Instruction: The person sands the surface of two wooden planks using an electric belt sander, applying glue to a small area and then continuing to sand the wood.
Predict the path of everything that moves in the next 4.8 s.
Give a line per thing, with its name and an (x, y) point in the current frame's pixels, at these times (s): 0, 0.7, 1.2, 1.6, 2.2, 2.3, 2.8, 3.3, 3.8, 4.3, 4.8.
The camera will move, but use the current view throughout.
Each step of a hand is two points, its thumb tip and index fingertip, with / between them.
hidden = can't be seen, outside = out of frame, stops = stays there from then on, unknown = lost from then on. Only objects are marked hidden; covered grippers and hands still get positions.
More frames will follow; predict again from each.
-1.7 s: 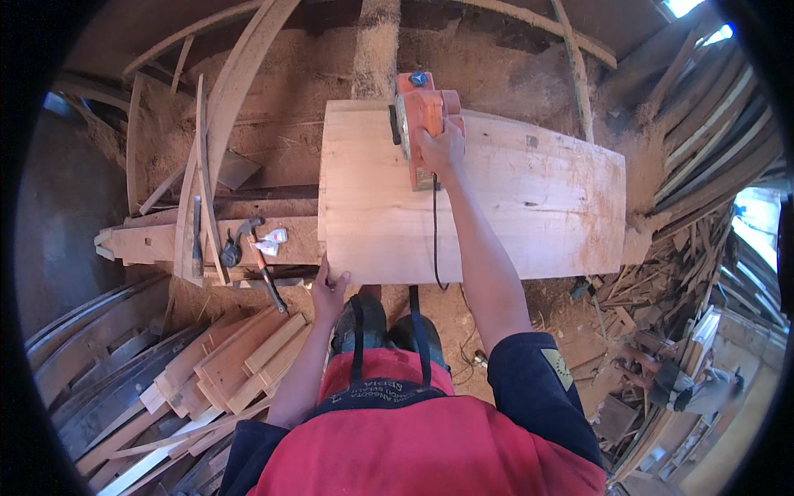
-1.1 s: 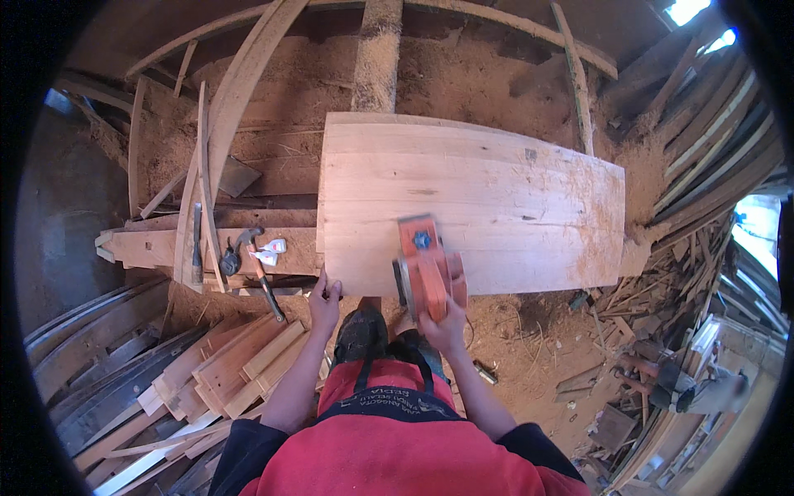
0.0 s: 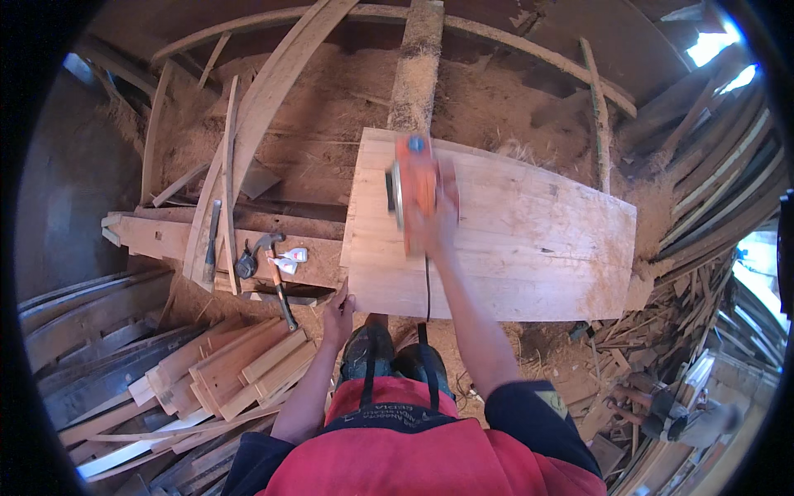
orange electric planer/sander: (422, 188) (417, 308) (400, 164) (398, 299) (377, 171) (379, 224) (388, 336) (384, 302) (372, 298) (375, 243) (441, 330)
left hand: (351, 296)/(347, 277) (350, 289)/(349, 272) (349, 294)/(351, 281) (341, 309)/(348, 297) (320, 292)/(322, 278) (316, 274)/(315, 255) (338, 340)/(343, 329) (284, 282)/(289, 280) (322, 350)/(324, 349) (315, 305)/(320, 302) (341, 302)/(350, 298)
right hand: (411, 200)/(424, 186) (410, 347)/(416, 334) (392, 181)/(399, 175) (389, 343)/(397, 335) (365, 193)/(379, 182) (371, 263)/(383, 247) (390, 378)/(391, 363) (378, 338)/(390, 330) (358, 332)/(371, 333) (371, 278)/(382, 271) (427, 366)/(436, 358)

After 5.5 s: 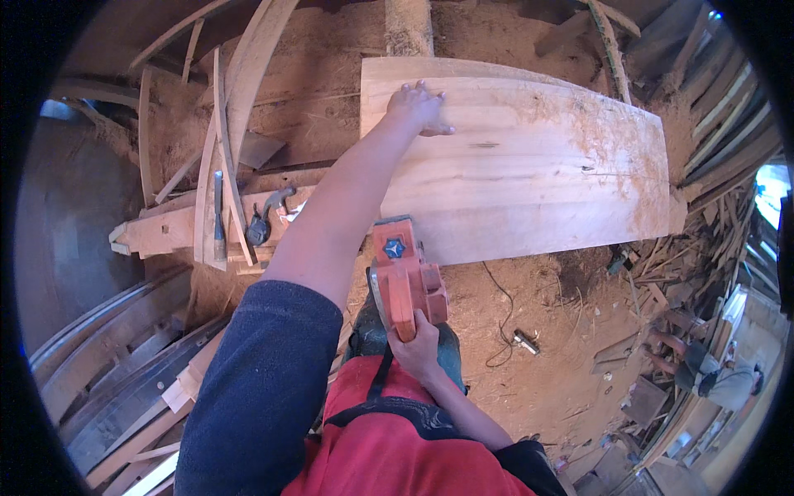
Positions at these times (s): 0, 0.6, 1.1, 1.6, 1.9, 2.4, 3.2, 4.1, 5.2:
orange electric planer/sander: (404, 279) (406, 210) (404, 220) (406, 256) (408, 230) (388, 150) (400, 120) (427, 168) (467, 261)
left hand: (452, 131)/(441, 92) (461, 97)/(437, 94) (459, 99)/(436, 94) (461, 95)/(437, 95) (466, 100)/(442, 100) (350, 217)/(354, 221) (371, 258)/(389, 258) (389, 265)/(389, 251) (375, 134)/(366, 122)
right hand: (389, 327)/(401, 317) (381, 245)/(396, 233) (381, 257)/(397, 249) (388, 304)/(399, 289) (389, 271)/(397, 265) (378, 188)/(389, 180) (402, 147)/(412, 133) (416, 208)/(426, 203) (459, 307)/(465, 297)

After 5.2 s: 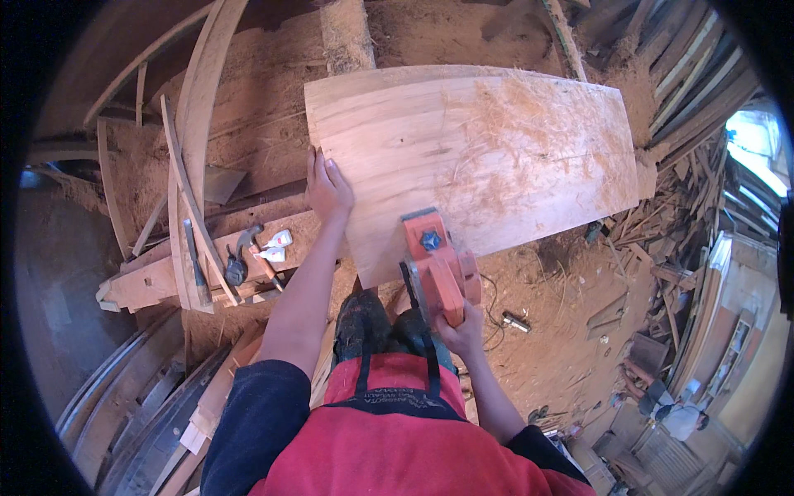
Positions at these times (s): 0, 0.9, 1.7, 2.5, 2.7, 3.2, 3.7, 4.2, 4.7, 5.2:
orange electric planer/sander: (438, 270) (449, 220) (426, 107) (481, 230) (472, 167) (480, 147) (501, 217) (485, 89) (524, 240) (499, 83)
wide pale wooden plank: (481, 167) (486, 170) (492, 155) (497, 159) (497, 157) (502, 157) (500, 155) (505, 160) (507, 160) (519, 161)
left hand: (329, 162)/(319, 150) (326, 161)/(310, 147) (330, 163)/(315, 148) (328, 160)/(310, 148) (327, 164)/(310, 152) (326, 161)/(309, 150) (329, 161)/(311, 150) (333, 160)/(315, 147) (408, 136)/(382, 121) (409, 137)/(384, 122)
right hand: (438, 316)/(442, 305) (446, 256)/(456, 241) (421, 122)/(432, 122) (481, 271)/(485, 263) (472, 195)/(475, 187) (477, 171)/(482, 160) (504, 254)/(506, 248) (484, 101)/(486, 98) (526, 277)/(526, 269) (498, 96)/(501, 93)

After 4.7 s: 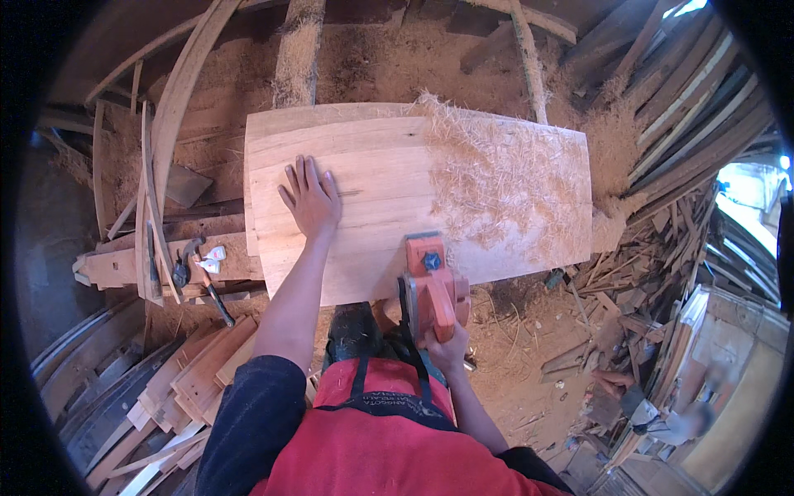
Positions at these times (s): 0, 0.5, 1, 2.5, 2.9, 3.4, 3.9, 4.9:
orange electric planer/sander: (433, 288) (424, 124) (452, 293) (465, 135) (485, 244) (486, 189) (497, 206) (503, 140)
wide pale wooden plank: (422, 205) (432, 208) (430, 203) (434, 204) (437, 201) (439, 200) (441, 201) (445, 200)
left hand: (326, 174)/(306, 158) (328, 175)/(308, 159) (324, 174)/(305, 158) (325, 177)/(305, 160) (370, 179)/(352, 159) (393, 177)/(371, 161) stops
right hand: (428, 325)/(431, 317) (419, 138)/(426, 134) (448, 328)/(452, 318) (462, 149)/(467, 144) (482, 282)/(486, 271) (484, 217)/(488, 208) (496, 234)/(499, 223) (505, 158)/(506, 154)

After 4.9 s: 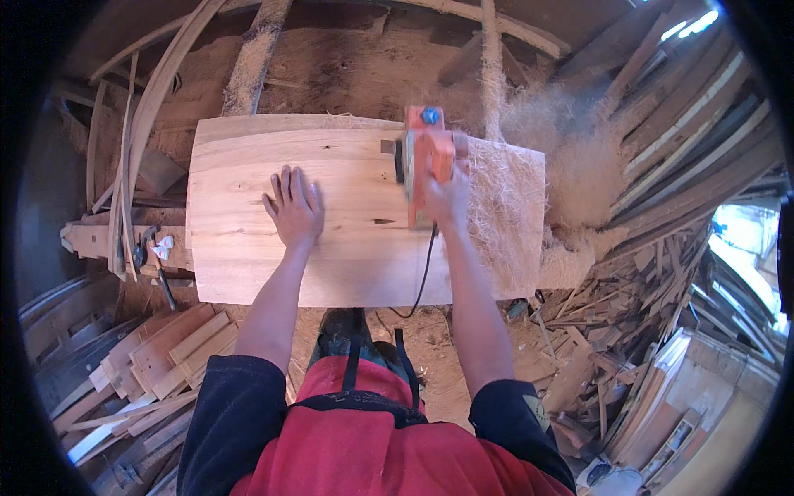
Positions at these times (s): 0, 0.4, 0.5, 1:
orange electric planer/sander: (429, 156) (439, 317) (441, 296) (454, 136)
right hand: (428, 176)/(433, 172) (434, 352)/(438, 346) (437, 333)/(442, 328) (449, 153)/(454, 152)

